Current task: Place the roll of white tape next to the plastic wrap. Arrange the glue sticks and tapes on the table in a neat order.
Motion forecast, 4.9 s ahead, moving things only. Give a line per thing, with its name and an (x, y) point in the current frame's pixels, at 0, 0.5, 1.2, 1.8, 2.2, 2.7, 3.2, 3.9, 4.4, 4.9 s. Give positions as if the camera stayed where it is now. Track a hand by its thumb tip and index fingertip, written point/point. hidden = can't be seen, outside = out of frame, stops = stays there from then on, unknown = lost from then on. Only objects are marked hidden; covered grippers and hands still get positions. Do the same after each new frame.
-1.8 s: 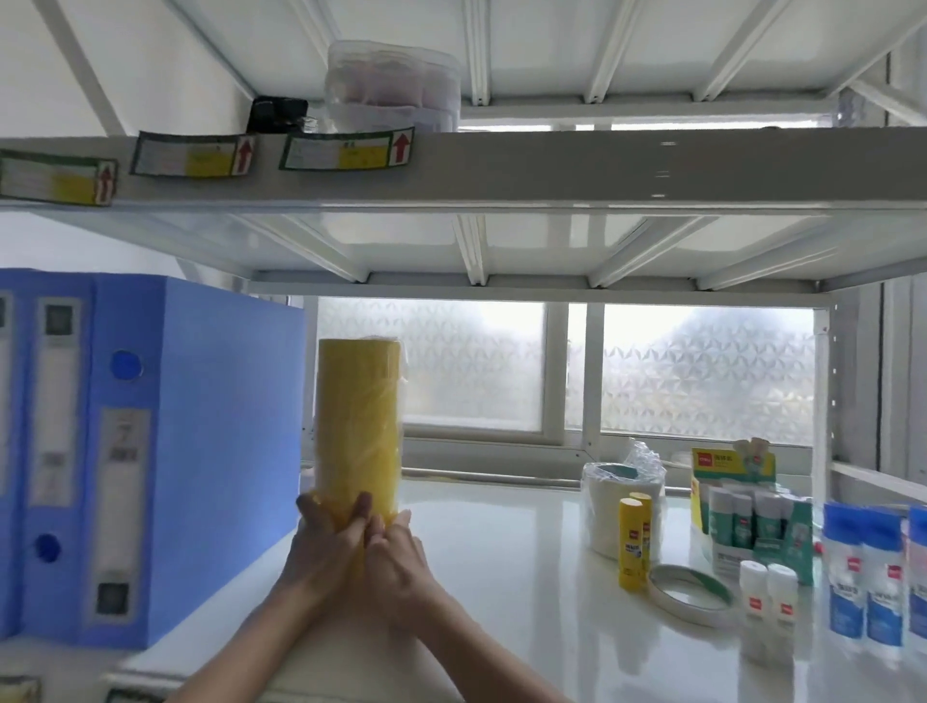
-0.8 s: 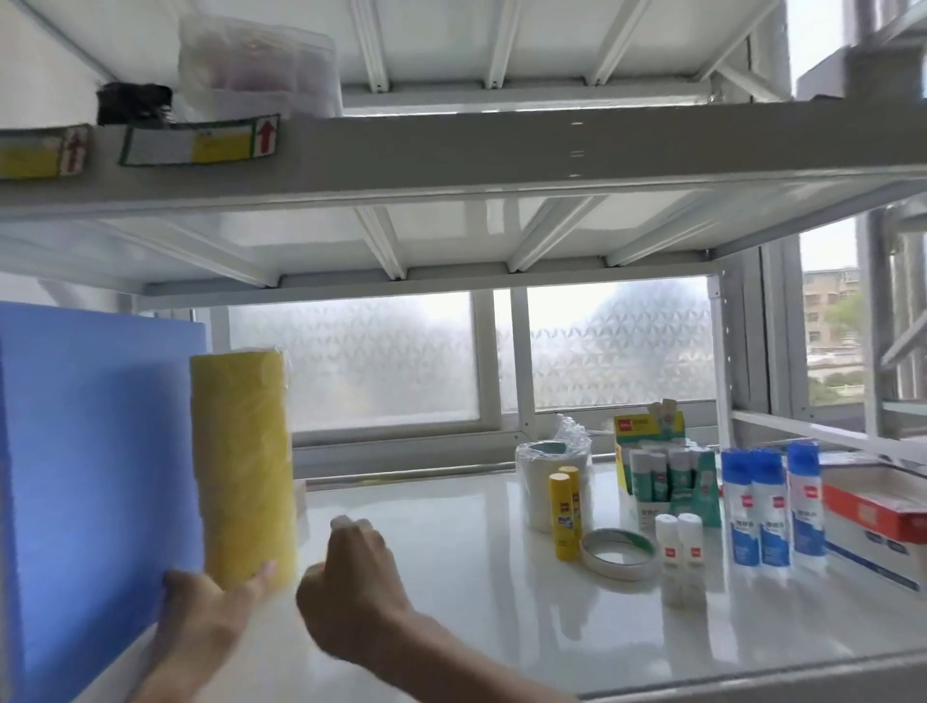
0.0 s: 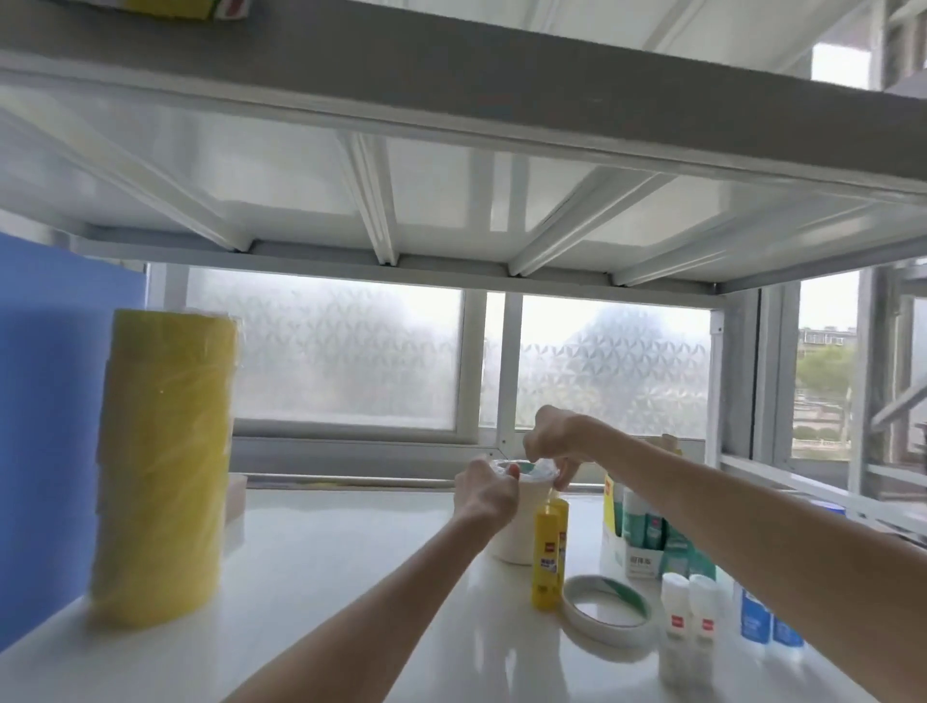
wrapped white tape stack: (521, 515) (367, 529) (288, 526) stops
thin white tape ring with green core: (605, 609) (605, 609) (605, 609) (553, 636) (513, 656) (266, 635) stops
pair of yellow glue sticks: (549, 554) (549, 554) (549, 554) (549, 554) (549, 554) (549, 554) (549, 554) (534, 537) (410, 515) (402, 515)
left hand: (514, 461)/(499, 470) (348, 472)/(359, 473) (358, 506)/(381, 479) (511, 617)/(531, 598) (497, 646)/(536, 647) (266, 685)/(267, 684) (344, 659)/(349, 600) (525, 583)/(537, 554) (407, 545)/(399, 528) (393, 544)/(383, 530)
right hand: (534, 461)/(538, 457) (386, 454)/(391, 459) (492, 455)/(500, 465) (581, 649)/(573, 617) (526, 691)/outside (281, 677)/(257, 669) (467, 573)/(454, 523) (544, 573)/(548, 561) (421, 550)/(424, 543) (413, 547)/(415, 540)

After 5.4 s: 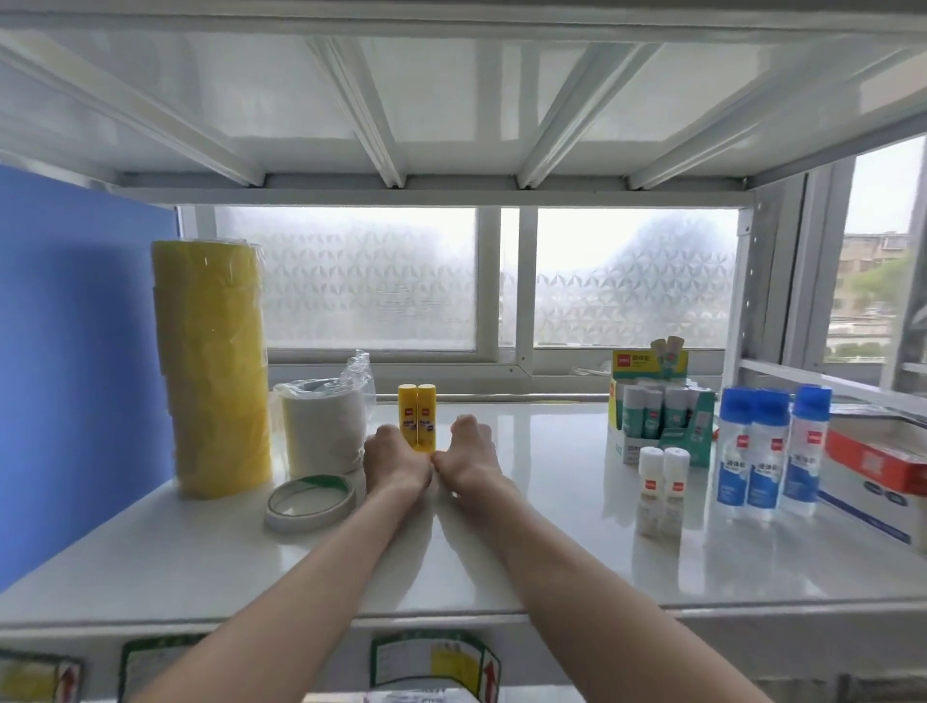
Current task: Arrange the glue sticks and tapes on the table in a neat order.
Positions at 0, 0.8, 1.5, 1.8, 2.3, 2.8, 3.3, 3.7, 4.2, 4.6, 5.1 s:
pair of white glue sticks: (660, 490) (654, 481) (479, 420) (474, 417) stops
three blue-capped glue bottles: (769, 451) (769, 451) (769, 451) (769, 451) (769, 451) (769, 451) (769, 451) (769, 443) (721, 436) (561, 421) (548, 401)
left hand: (429, 453)/(408, 449) (644, 505)/(629, 505) (479, 440)/(472, 440) (472, 436)/(467, 435) (472, 437)/(464, 435) (474, 440)/(462, 437) (738, 506)/(690, 457) (789, 500)/(767, 467) (748, 489)/(724, 456) (572, 460)/(551, 434) (565, 432)/(550, 417)
right hand: (432, 447)/(447, 440) (646, 518)/(660, 517) (486, 443)/(500, 445) (480, 437)/(489, 452) (476, 436)/(482, 439) (473, 441)/(493, 432) (857, 487)/(844, 455) (803, 498)/(794, 485) (741, 486)/(744, 469) (598, 465)/(596, 455) (570, 433)/(572, 423)

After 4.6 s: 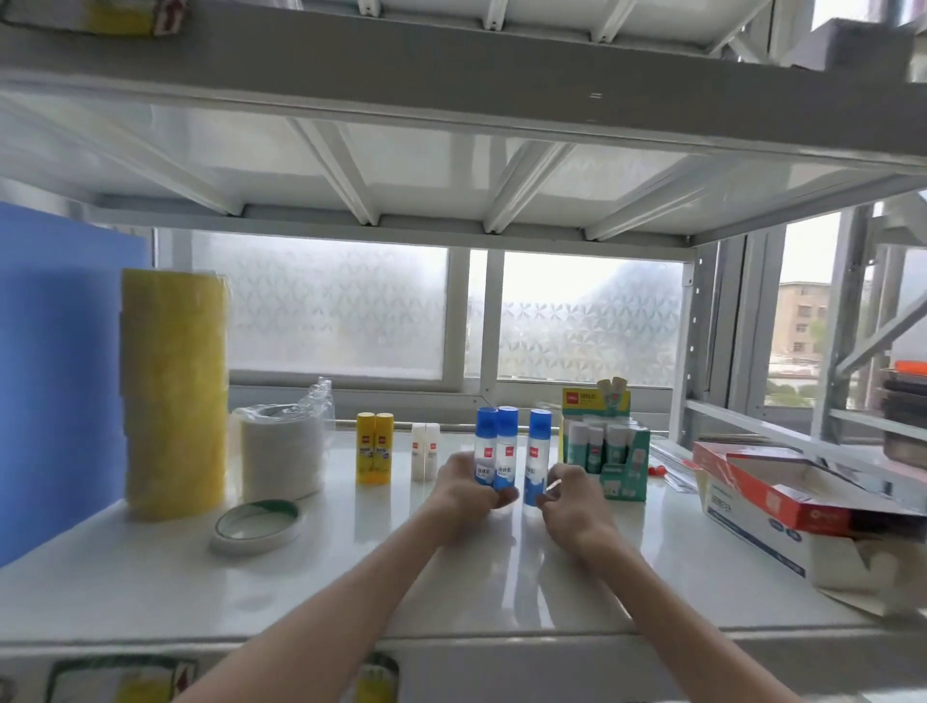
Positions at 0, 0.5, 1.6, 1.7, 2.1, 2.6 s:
three blue-capped glue bottles: (510, 454) (502, 434) stops
left hand: (517, 492)/(501, 466) (516, 465)/(503, 450) (498, 458)/(479, 446) (497, 459)/(483, 449) (491, 477)/(467, 461) (491, 484)/(475, 466)
right hand: (540, 498)/(540, 488) (520, 466)/(524, 456) (520, 465)/(525, 457) (519, 464)/(524, 458) (574, 464)/(592, 453) (596, 481)/(639, 478)

